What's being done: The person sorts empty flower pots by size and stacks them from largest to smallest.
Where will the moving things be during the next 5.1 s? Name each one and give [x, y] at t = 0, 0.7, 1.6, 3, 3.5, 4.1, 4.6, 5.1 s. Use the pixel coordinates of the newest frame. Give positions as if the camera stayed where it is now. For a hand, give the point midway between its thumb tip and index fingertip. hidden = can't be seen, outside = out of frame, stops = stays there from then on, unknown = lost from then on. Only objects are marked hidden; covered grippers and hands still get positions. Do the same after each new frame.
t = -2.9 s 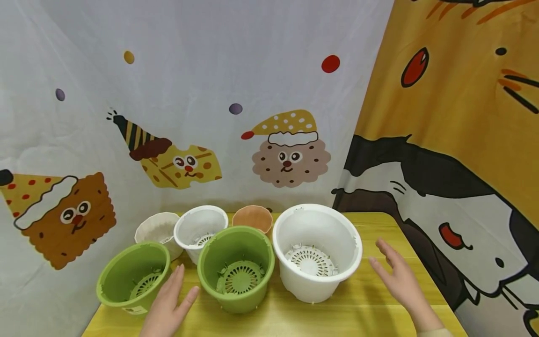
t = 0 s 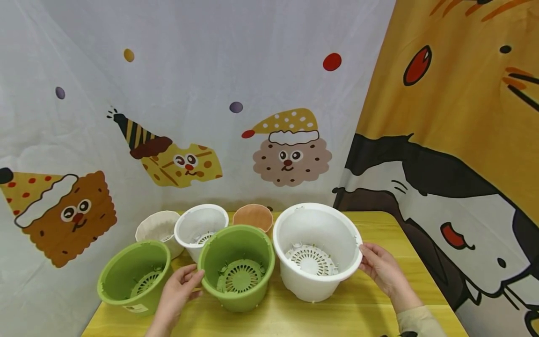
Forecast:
larger green flower pot: [237, 267] [237, 266] [237, 267] hidden hidden [245, 208] [279, 208] [298, 211]

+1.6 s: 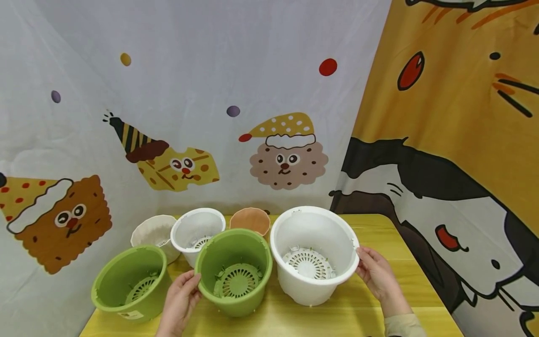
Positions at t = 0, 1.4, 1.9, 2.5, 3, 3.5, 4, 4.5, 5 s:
larger green flower pot: [234, 271] hidden hidden [243, 211] [276, 211] [296, 214] [307, 225] [311, 231] [314, 236]

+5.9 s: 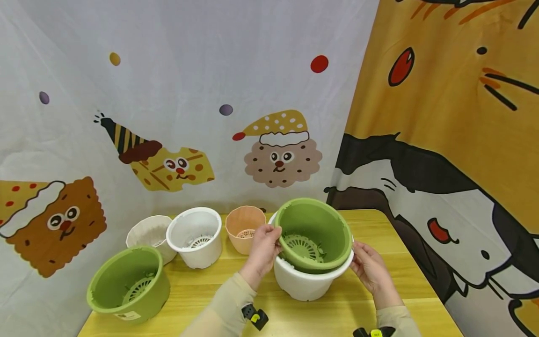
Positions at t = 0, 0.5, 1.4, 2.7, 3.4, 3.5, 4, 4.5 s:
left hand: [282, 229] [281, 231] [279, 233] [277, 225] [271, 223] [269, 223] [262, 224] [247, 231]

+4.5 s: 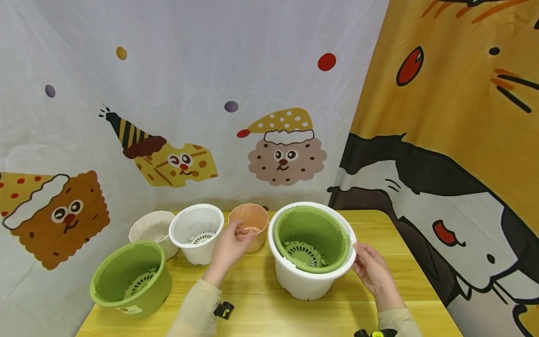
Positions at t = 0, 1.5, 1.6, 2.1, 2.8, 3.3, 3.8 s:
left hand: [250, 229] [198, 252] [192, 251] [155, 243] [98, 243] [81, 248] [70, 263]

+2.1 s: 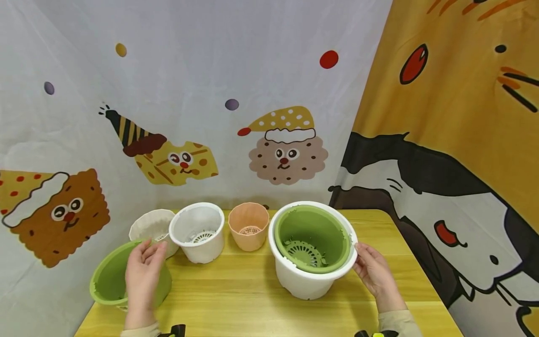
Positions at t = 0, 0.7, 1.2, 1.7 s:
left hand: [155, 242] [98, 242] [80, 246] [70, 261]

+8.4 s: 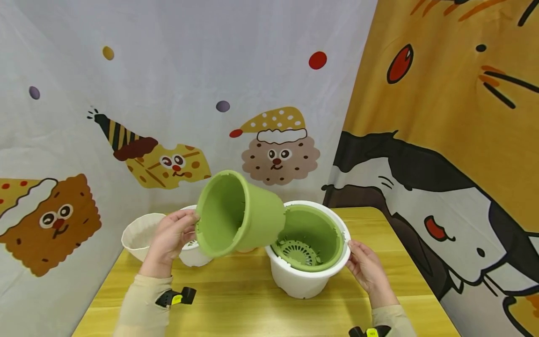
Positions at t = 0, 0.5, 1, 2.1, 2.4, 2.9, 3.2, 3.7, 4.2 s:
smaller green flower pot: [237, 214] [264, 212] [282, 214] [290, 219] [293, 221] [298, 225] [301, 229] [302, 234] [304, 235]
left hand: [200, 217] [226, 213] [246, 214] [258, 213] [261, 213] [267, 216] [271, 221] [274, 225] [277, 226]

